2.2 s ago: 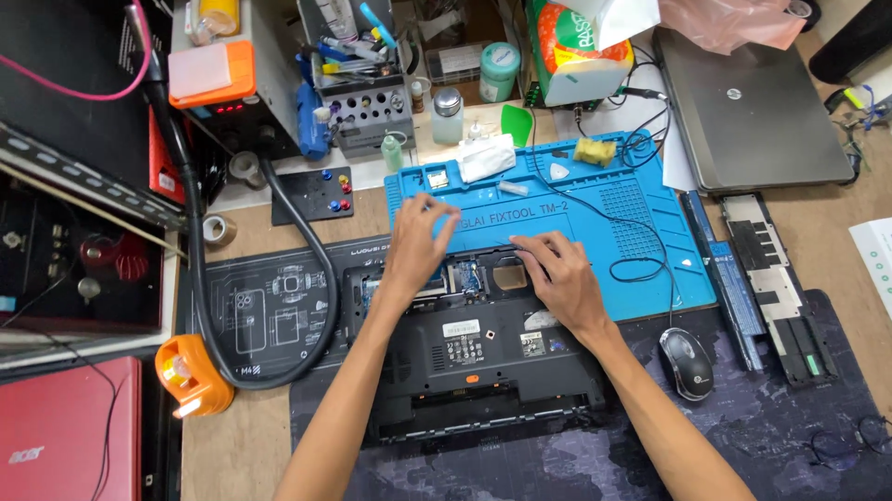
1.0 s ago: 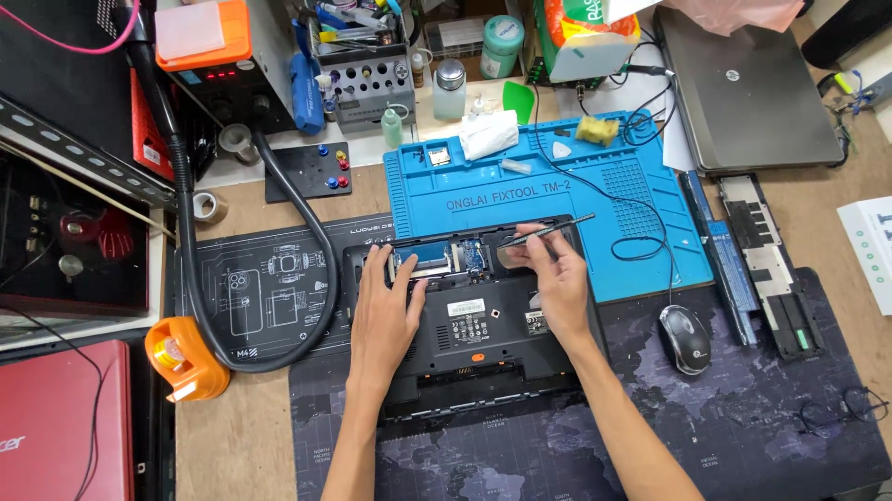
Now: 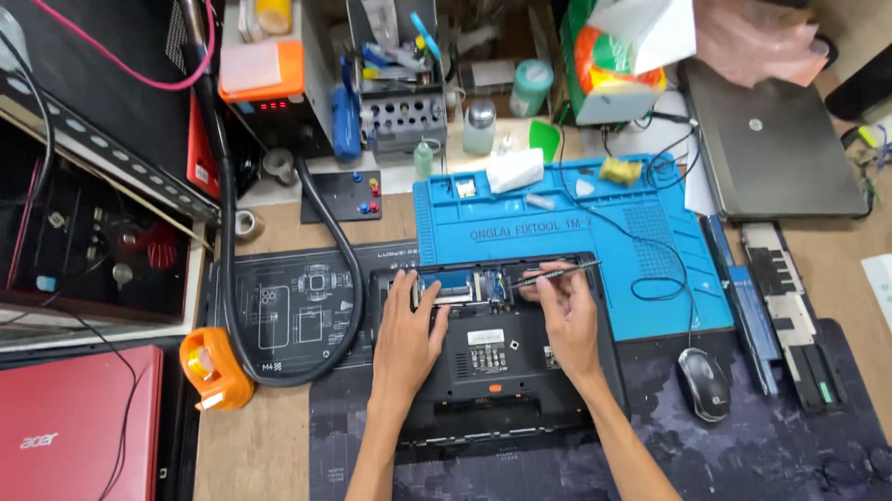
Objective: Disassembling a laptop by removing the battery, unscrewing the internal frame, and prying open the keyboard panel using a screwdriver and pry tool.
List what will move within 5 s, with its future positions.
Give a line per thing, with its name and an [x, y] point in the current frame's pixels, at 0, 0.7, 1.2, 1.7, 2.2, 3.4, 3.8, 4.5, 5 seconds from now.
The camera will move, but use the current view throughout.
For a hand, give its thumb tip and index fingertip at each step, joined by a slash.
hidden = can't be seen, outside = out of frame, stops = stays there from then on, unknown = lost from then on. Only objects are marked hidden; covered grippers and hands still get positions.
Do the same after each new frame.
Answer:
thin metal pry tool: [555, 273] [551, 280] [572, 279] [554, 280] [556, 269] [435, 109] [408, 91] hidden hidden
left hand: [445, 308]/[437, 285] [445, 310]/[436, 285] [444, 309]/[435, 286] [444, 311]/[436, 288] [443, 314]/[435, 293] [442, 311]/[435, 288] [441, 312]/[433, 290] [399, 302]/[389, 288] [388, 303]/[371, 281]
right hand: [544, 282]/[541, 267] [540, 285]/[538, 274] [558, 284]/[555, 273] [555, 284]/[538, 286] [542, 296]/[545, 258] [416, 106]/[416, 101] [408, 126]/[411, 115] [544, 269]/[557, 241] [586, 307]/[608, 296]

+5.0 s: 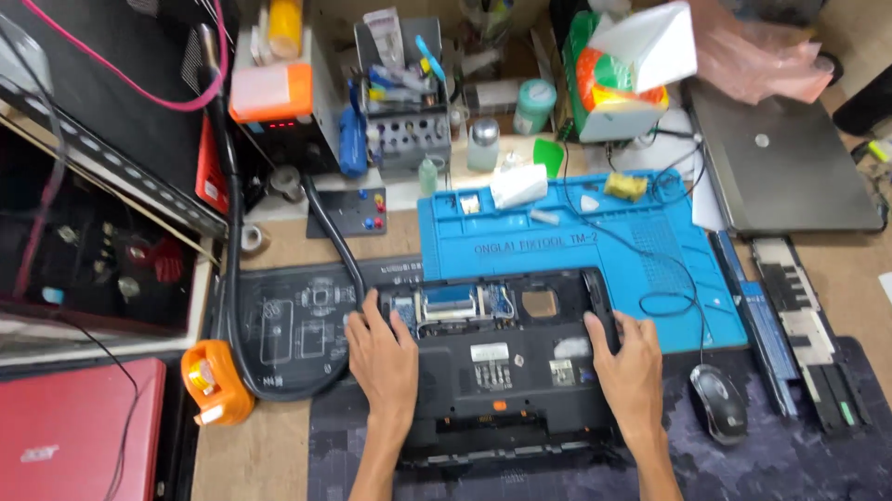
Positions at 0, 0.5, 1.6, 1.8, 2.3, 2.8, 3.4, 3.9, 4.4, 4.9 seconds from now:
black and grey Acer laptop: [498, 365] [497, 365] [512, 292] [525, 301] [511, 331] [514, 389] [517, 328] [511, 327] [499, 333] [515, 328]
left hand: [390, 315]/[373, 293] [385, 309]/[366, 297] [359, 306]/[340, 265] [439, 318]/[431, 279] [546, 375]/[533, 350] [532, 487]/[530, 487] [503, 409]/[514, 407] [507, 411]/[495, 394] [391, 336]/[388, 306] [384, 341]/[371, 301]
right hand: [592, 322]/[615, 310] [594, 320]/[611, 311] [656, 310]/[686, 276] [689, 298]/[703, 266] [572, 306]/[553, 292] [547, 299]/[546, 295] [556, 281]/[551, 269] [548, 321]/[552, 302] [536, 319]/[531, 305] [445, 132]/[442, 137]

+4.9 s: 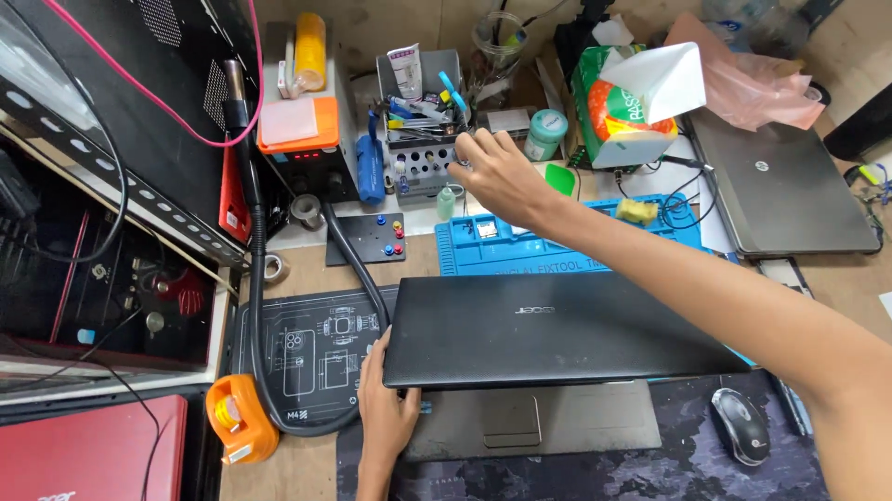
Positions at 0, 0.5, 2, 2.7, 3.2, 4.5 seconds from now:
black and grey Acer laptop: [537, 355] [527, 356] [518, 330] stops
thin metal pry tool: hidden [501, 177] [606, 436] [717, 325] [681, 316] [666, 281]
left hand: [409, 372]/[395, 332] [411, 369]/[402, 336] [387, 245]/[410, 231] [589, 335]/[586, 315] [611, 337]/[606, 312] [560, 360]/[565, 344]
right hand: [467, 166]/[465, 171] [510, 180]/[520, 175] [562, 439]/[557, 403] [708, 325]/[704, 321] [668, 310]/[661, 305] [649, 288]/[642, 293]

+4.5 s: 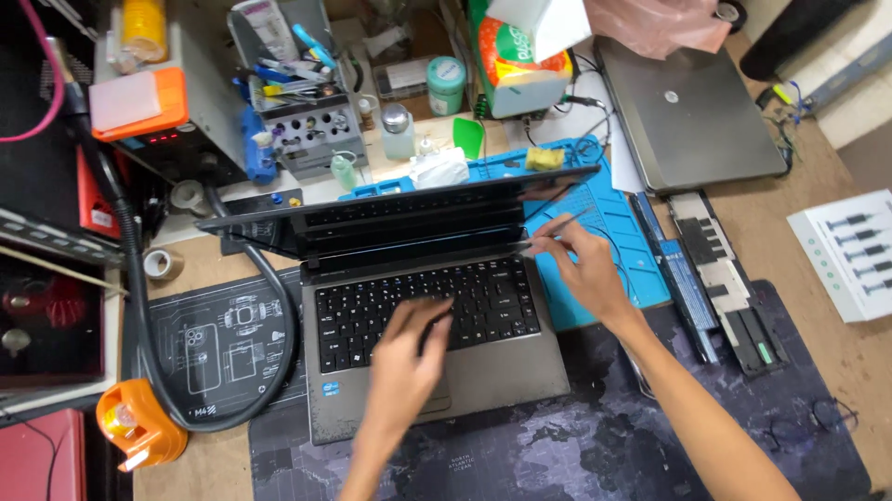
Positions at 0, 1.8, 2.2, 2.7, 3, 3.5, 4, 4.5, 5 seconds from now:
thin metal pry tool: [555, 230] [484, 334] [497, 253] [512, 271] [470, 280] [437, 333] [445, 245] [425, 285] [406, 294]
left hand: [441, 325]/[449, 307] outside [349, 388]/[365, 376] [399, 315]/[400, 297] [399, 309]/[392, 286] [393, 309]/[380, 287] [377, 307]/[370, 289] [321, 311]/[323, 287] [310, 314]/[310, 290]
right hand: [539, 239]/[534, 244] [484, 313]/[470, 310] [482, 261]/[476, 261] [490, 261]/[482, 259] [444, 281]/[441, 275] [428, 314]/[424, 313] [430, 258]/[430, 254] [393, 287]/[390, 281] [383, 290]/[377, 289]

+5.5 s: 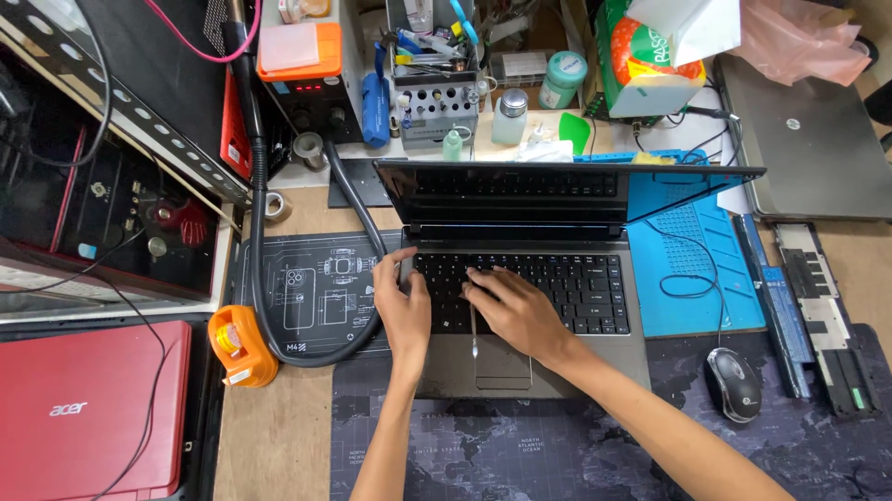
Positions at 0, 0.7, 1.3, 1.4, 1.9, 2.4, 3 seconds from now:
thin metal pry tool: [472, 317] [502, 274] [448, 325] [439, 333] [449, 243] [531, 278] [693, 291]
left hand: [409, 276]/[414, 252] [397, 286]/[404, 264] [399, 285]/[398, 262] [399, 287]/[396, 263] [395, 288]/[396, 261] [409, 287]/[414, 268] [519, 289]/[511, 262]
right hand: [474, 293]/[463, 293] [468, 269]/[466, 266] [441, 288]/[426, 285] [436, 309]/[418, 308] [432, 256]/[429, 253] [504, 274]/[495, 272] [679, 280]/[672, 283]

